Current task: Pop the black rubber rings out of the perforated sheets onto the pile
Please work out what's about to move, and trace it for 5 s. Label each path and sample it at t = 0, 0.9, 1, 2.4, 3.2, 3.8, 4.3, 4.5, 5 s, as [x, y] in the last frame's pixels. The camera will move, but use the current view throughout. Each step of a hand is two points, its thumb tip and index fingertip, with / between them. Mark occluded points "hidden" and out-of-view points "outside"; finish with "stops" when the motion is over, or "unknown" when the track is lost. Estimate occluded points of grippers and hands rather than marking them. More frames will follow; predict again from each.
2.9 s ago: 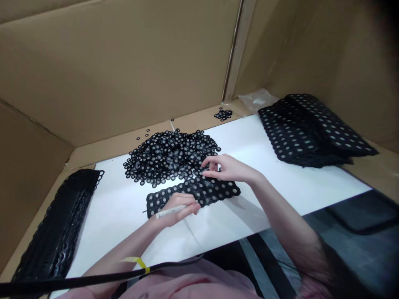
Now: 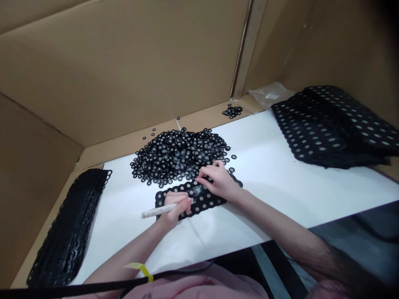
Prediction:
white pen-shaped tool: [163, 208] [171, 208] [163, 204] [168, 207] [180, 209] [158, 204] [163, 203] [162, 203] [168, 205]
left hand: [189, 196]/[187, 216] [198, 198]/[193, 216] [193, 199]/[185, 217] [197, 204]/[189, 221] [205, 207]/[199, 223] [183, 191]/[183, 209] [183, 186]/[185, 202] [183, 186]/[184, 201] [189, 188]/[189, 203]
right hand: [197, 178]/[201, 180] [195, 179]/[201, 181] [196, 178]/[201, 180] [196, 179]/[203, 181] [196, 178]/[202, 181] [189, 182]/[197, 184] stops

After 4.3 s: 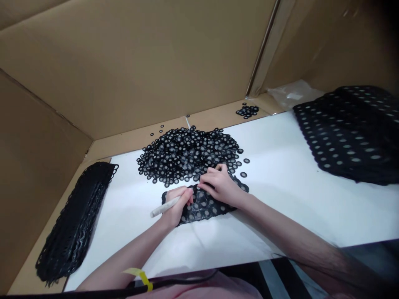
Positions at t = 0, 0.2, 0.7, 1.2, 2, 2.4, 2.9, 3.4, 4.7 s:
white pen-shaped tool: [168, 204] [167, 204] [174, 207] [166, 205] [182, 216] [166, 208] [175, 208] [168, 206] [178, 211]
left hand: [190, 188]/[191, 205] [190, 188]/[191, 204] [196, 191]/[195, 206] [191, 194]/[188, 213] [204, 199]/[199, 212] [195, 199]/[189, 220] [205, 205]/[196, 224] [195, 196]/[195, 215] [207, 211]/[201, 229]

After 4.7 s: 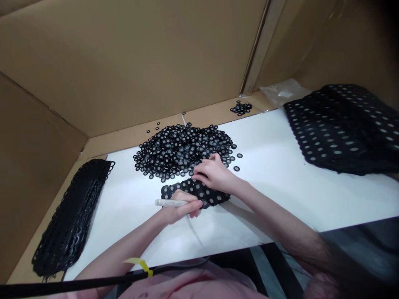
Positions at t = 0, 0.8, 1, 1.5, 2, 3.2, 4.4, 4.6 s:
white pen-shaped tool: [174, 203] [158, 197] [161, 198] [161, 198] [171, 202] [157, 203] [164, 198] [172, 200]
left hand: [202, 202]/[196, 219] [180, 183]/[183, 200] [183, 181]/[185, 197] [182, 182]/[184, 198] [190, 184]/[190, 197] [183, 188]/[183, 207] [191, 191]/[184, 210] [197, 195]/[192, 213]

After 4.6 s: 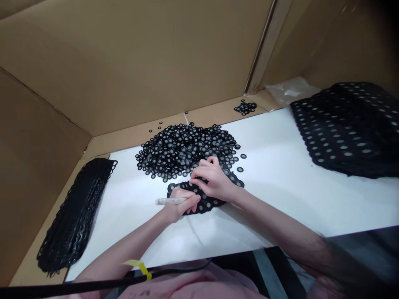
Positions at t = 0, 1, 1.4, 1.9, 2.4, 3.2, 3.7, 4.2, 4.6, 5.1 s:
white pen-shaped tool: [173, 200] [167, 202] [175, 204] [176, 206] [159, 197] [162, 193] [165, 195] [153, 204] [163, 205] [169, 213]
left hand: [199, 196]/[193, 214] [196, 197]/[189, 218] [202, 204]/[195, 222] [202, 204]/[197, 221] [182, 184]/[183, 202] [183, 182]/[183, 198] [187, 186]/[183, 200] [179, 191]/[178, 206] [188, 192]/[185, 207] [192, 198]/[189, 204]
right hand: [191, 178]/[196, 182] [194, 176]/[198, 178] [190, 177]/[194, 179] [192, 180]/[188, 175] [190, 176]/[195, 176] [191, 184]/[195, 184] [190, 185]/[196, 187] [194, 194]/[200, 187] [197, 193]/[201, 190] [195, 200]/[201, 189]

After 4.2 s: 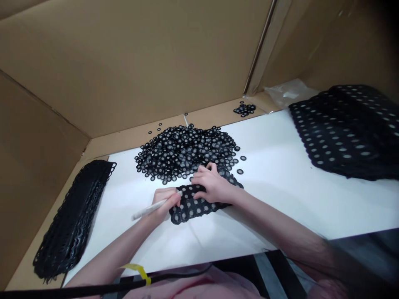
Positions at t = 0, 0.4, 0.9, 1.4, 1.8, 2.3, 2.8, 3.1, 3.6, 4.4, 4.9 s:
white pen-shaped tool: [153, 208] [163, 208] [169, 216] [163, 215] [166, 212] [170, 218] [164, 212] [163, 211] [165, 213] [148, 195] [159, 191]
black perforated rubber sheet: [202, 201] [204, 200] [203, 198] [204, 195] [205, 194] [204, 189] [205, 193] [205, 193] [205, 193] [205, 188] [203, 189]
left hand: [179, 194]/[179, 209] [188, 195]/[185, 210] [192, 201]/[190, 207] [189, 203]/[186, 214] [192, 202]/[187, 215] [194, 205]/[192, 210] [191, 206]/[188, 217] [191, 204]/[188, 216] [192, 204]/[187, 218] [173, 190]/[170, 207] [179, 181]/[179, 194]
right hand: [195, 197]/[200, 190] [198, 196]/[201, 192] [196, 203]/[201, 191] [197, 202]/[204, 192] [199, 201]/[203, 194] [197, 205]/[201, 187] [198, 206]/[205, 194] [198, 207]/[203, 195] [199, 206]/[201, 195] [190, 199]/[191, 179] [188, 178]/[189, 178]

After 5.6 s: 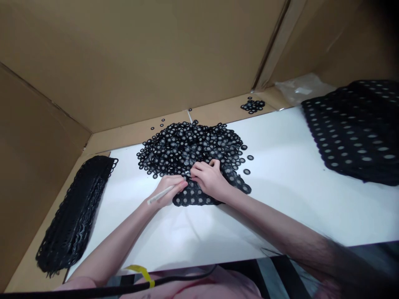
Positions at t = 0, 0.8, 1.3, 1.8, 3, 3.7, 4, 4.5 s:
white pen-shaped tool: [163, 193] [158, 190] [159, 195] [160, 198] [160, 205] [162, 202] [156, 203] [158, 211]
left hand: [186, 182]/[180, 195] [180, 180]/[178, 194] [184, 187]/[180, 200] [185, 189]/[179, 202] [185, 195]/[181, 207] [188, 197]/[181, 209] [182, 197]/[178, 210] [184, 204]/[180, 216]
right hand: [194, 175]/[195, 179] [193, 184]/[194, 177] [195, 182]/[196, 180] [197, 182]/[197, 183] [195, 193]/[192, 181] [194, 197]/[191, 184] [193, 203]/[190, 186] [194, 203]/[189, 185]

